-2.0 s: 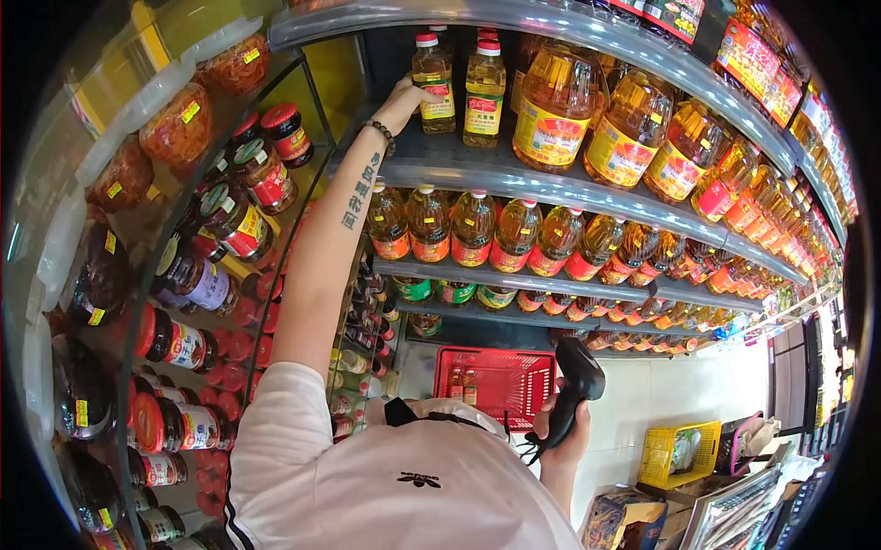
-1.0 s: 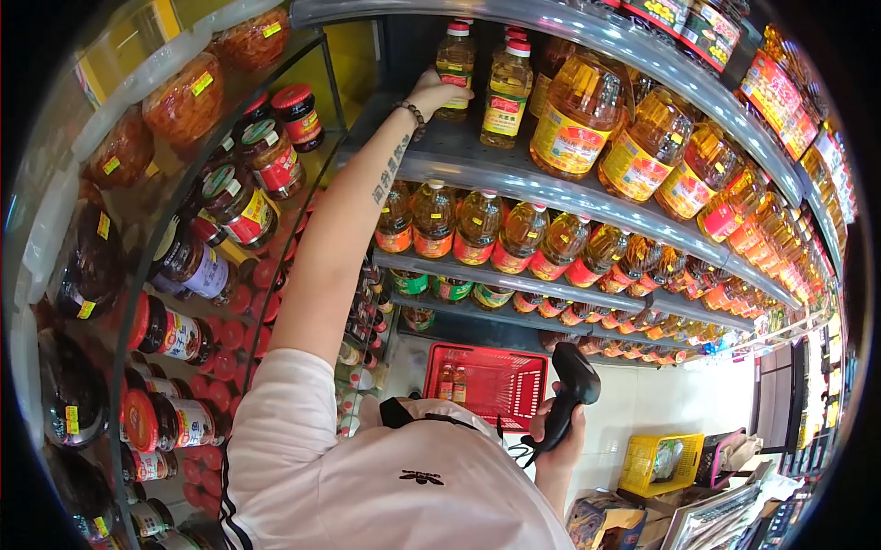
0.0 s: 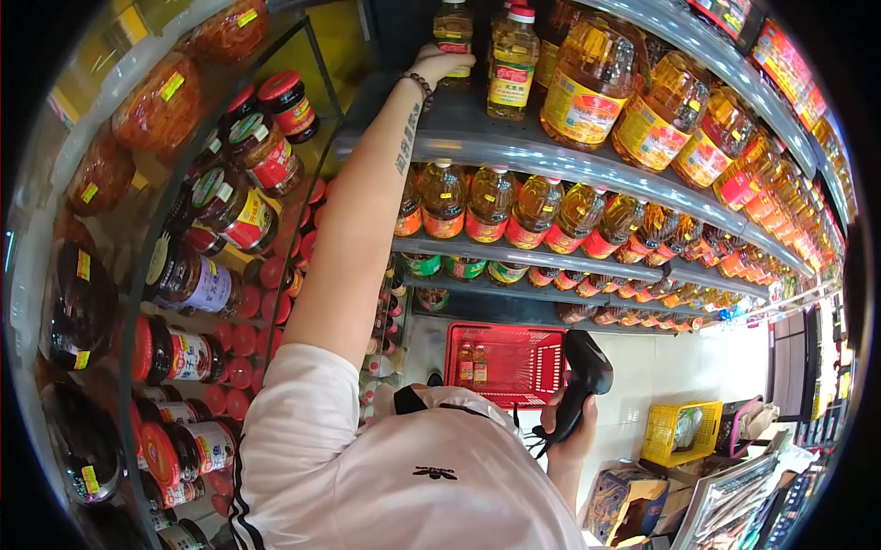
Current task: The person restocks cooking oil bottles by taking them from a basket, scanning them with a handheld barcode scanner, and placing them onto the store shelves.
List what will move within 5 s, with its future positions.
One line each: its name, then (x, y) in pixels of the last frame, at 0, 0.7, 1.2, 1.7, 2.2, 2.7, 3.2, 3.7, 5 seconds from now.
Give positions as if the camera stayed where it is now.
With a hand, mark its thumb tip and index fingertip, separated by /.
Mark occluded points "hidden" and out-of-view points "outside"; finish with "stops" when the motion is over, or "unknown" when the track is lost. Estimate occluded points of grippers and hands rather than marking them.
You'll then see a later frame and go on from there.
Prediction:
black handheld barcode scanner: (582, 378) (589, 376) (590, 378) (592, 378) (592, 375) (586, 355) (567, 374) (566, 399) (560, 374)
small oil bottle with yellow-green label: (480, 363) (480, 363) (480, 363) (480, 363) (480, 363) (480, 363) (480, 363) (480, 363) (509, 336)
left hand: (474, 60)/(471, 52) (472, 59)/(459, 46) (471, 60)/(463, 51) (472, 62)/(463, 52) (466, 62)/(432, 43) (471, 248)/(483, 278) (496, 381)/(485, 393) (486, 375)/(478, 372) (509, 339)/(504, 330)
right hand: (597, 397)/(569, 375) (603, 396)/(577, 372) (603, 398)/(577, 375) (606, 399)/(581, 376) (606, 395)/(578, 372) (600, 369)/(575, 360) (575, 381)/(561, 386) (571, 403)/(562, 408) (567, 385)/(556, 385)

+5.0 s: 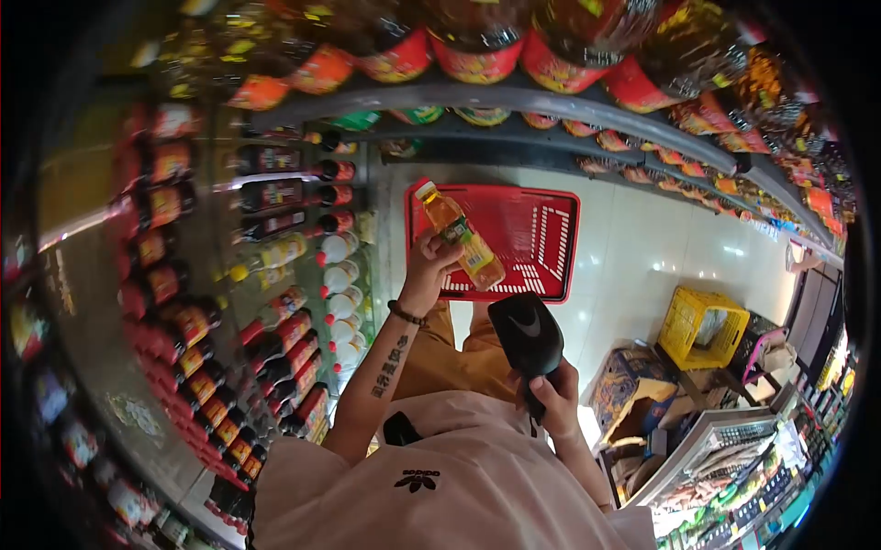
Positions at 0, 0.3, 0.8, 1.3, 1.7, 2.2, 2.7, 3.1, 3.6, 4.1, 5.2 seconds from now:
black handheld barcode scanner: (529, 344) (459, 420) (370, 505) (335, 513) (353, 525) (449, 541) (480, 548) (477, 527) (471, 518) (435, 511) (358, 489)
small oil bottle with yellow-green label: (461, 238) (360, 275) (216, 350) (175, 367) (151, 347) hidden hidden hidden hidden hidden hidden
left hand: (460, 246)/(455, 225) (378, 308)/(343, 256) (262, 396)/(202, 328) (227, 413)/(167, 343) (195, 390)/(134, 317) unknown
right hand: (533, 378)/(522, 355) (473, 468)/(465, 428) (397, 548)/(390, 504) outside/(358, 509) outside/(377, 517) outside/(448, 517) outside/(471, 524) outside/(471, 511) outside/(464, 504) (443, 547)/(438, 499) (371, 528)/(371, 483)

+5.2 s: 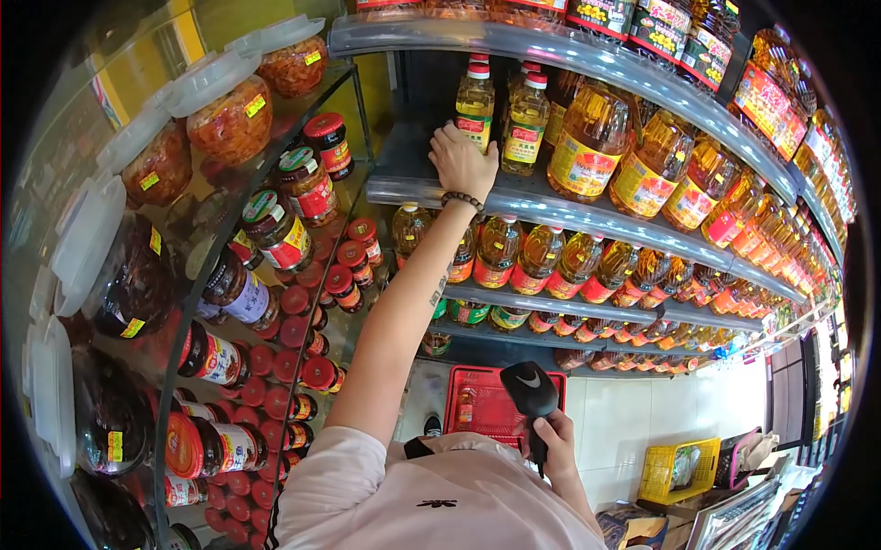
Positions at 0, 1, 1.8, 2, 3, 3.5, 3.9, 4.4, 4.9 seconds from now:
black handheld barcode scanner: (531, 399) (529, 397) (528, 396) (532, 397) (562, 422) (558, 444) (556, 454) (558, 445) (588, 404)
small oil bottle with red label: (467, 403) (467, 403) (467, 403) (467, 403) (467, 403) (467, 403) (463, 403) (490, 402) (535, 383)
left hand: (490, 142)/(453, 126) (488, 143)/(459, 133) (489, 143)/(453, 126) (491, 146)/(450, 121) (485, 415)/(472, 424) (469, 420)/(471, 413) (469, 419)/(468, 410) (492, 407)/(490, 405) (529, 393)/(513, 379)
right hand: (539, 419)/(527, 413) (536, 417)/(524, 412) (534, 418)/(525, 410) (540, 417)/(528, 412) (569, 429)/(557, 431) (565, 448)/(557, 454) (562, 456)/(554, 462) (565, 450)/(557, 454) (600, 416)/(582, 415)

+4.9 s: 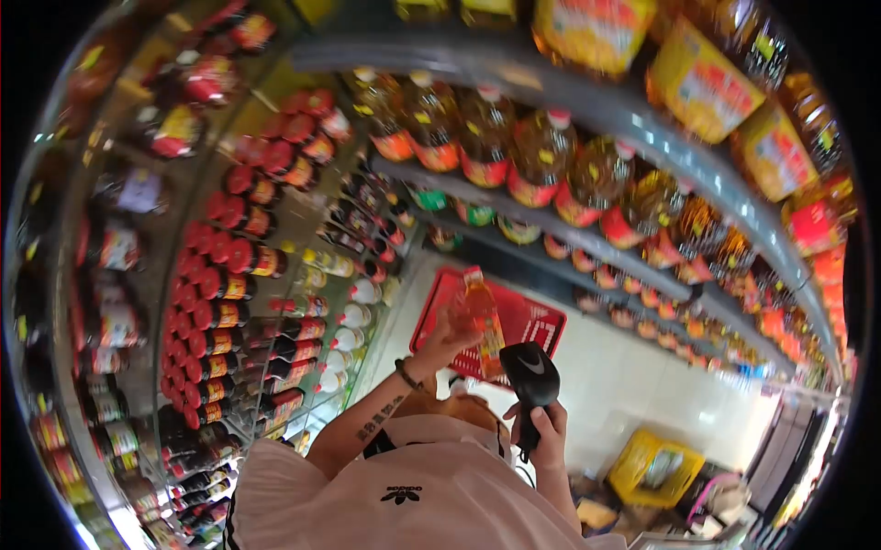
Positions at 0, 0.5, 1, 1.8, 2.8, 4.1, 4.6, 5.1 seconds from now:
black handheld barcode scanner: (531, 384) (453, 370) (390, 365) (374, 394) (376, 379) (377, 391) (376, 383) (385, 382)
small oil bottle with red label: (483, 323) (395, 319) (323, 269) (338, 237) (305, 243) (307, 257) (315, 248) (314, 249)
left hand: (475, 333)/(465, 308) (387, 341)/(400, 294) (286, 289)/(327, 245) (288, 239)/(350, 229) (257, 246)/(282, 224) (268, 276)/(288, 225) (276, 268)/(295, 217) (272, 267)/(293, 218)
right hand: (536, 410)/(521, 393) (464, 408)/(454, 380) (398, 419)/(394, 376) (390, 452)/(370, 396) (393, 434)/(373, 374) (390, 451)/(377, 379) (391, 440)/(376, 378) (402, 438)/(382, 373)

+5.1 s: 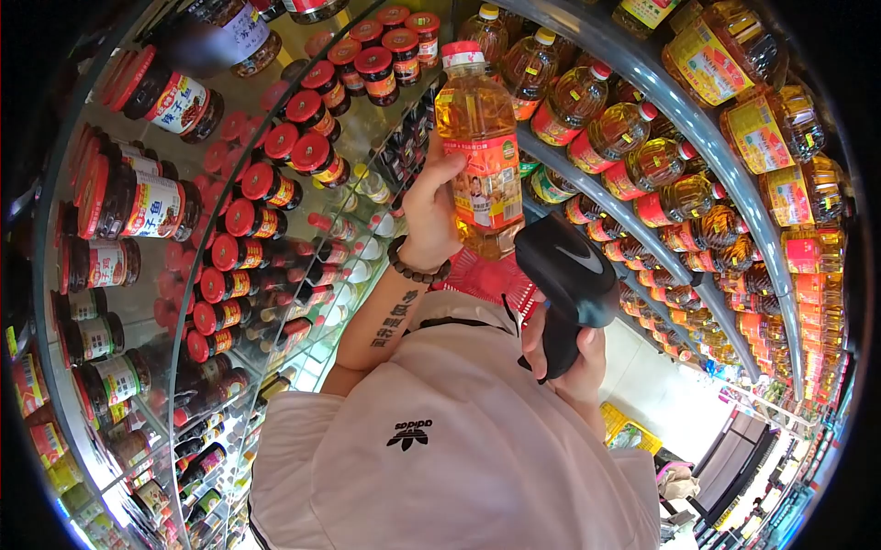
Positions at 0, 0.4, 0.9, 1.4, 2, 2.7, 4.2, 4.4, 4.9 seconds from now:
black handheld barcode scanner: (566, 285) (566, 288) (562, 290) (558, 291) (554, 297) (559, 302) (579, 297) (585, 293) (571, 279)
small oil bottle with red label: (479, 151) (482, 154) (475, 157) (472, 160) (468, 163) (468, 168) (477, 180) (483, 177) (467, 174)
right hand: (594, 332)/(547, 279) (595, 333)/(547, 282) (589, 336)/(544, 282) (585, 339)/(537, 289) (582, 344)/(533, 292) (588, 348)/(528, 301) (567, 339)/(556, 284) (570, 336)/(562, 276) (557, 324)/(548, 271)

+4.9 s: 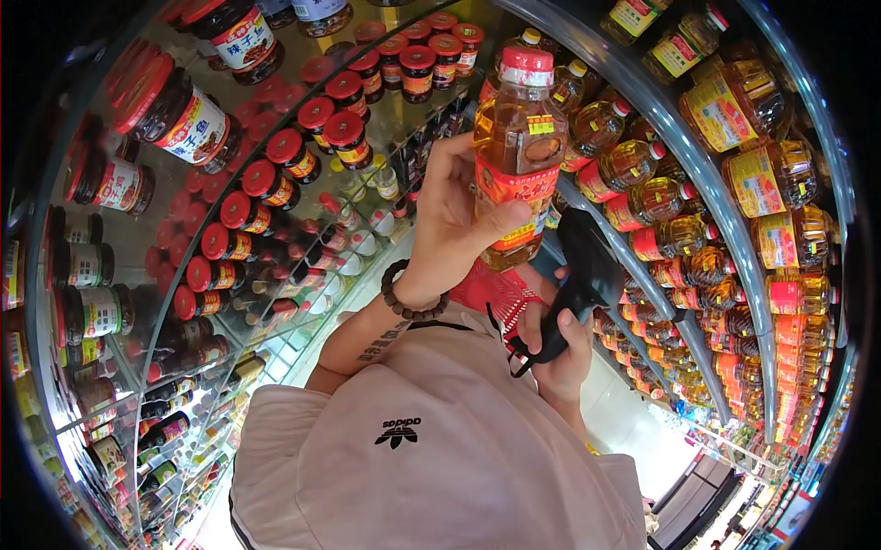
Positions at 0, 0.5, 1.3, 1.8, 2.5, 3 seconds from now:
small oil bottle with red label: (518, 161) (512, 165) (507, 164) (504, 171) (493, 176) (500, 175)
left hand: (528, 208)/(488, 137) (525, 216)/(482, 142) (515, 214)/(477, 140) (483, 172)/(493, 144) (454, 156)/(497, 147) (466, 152)/(508, 146)

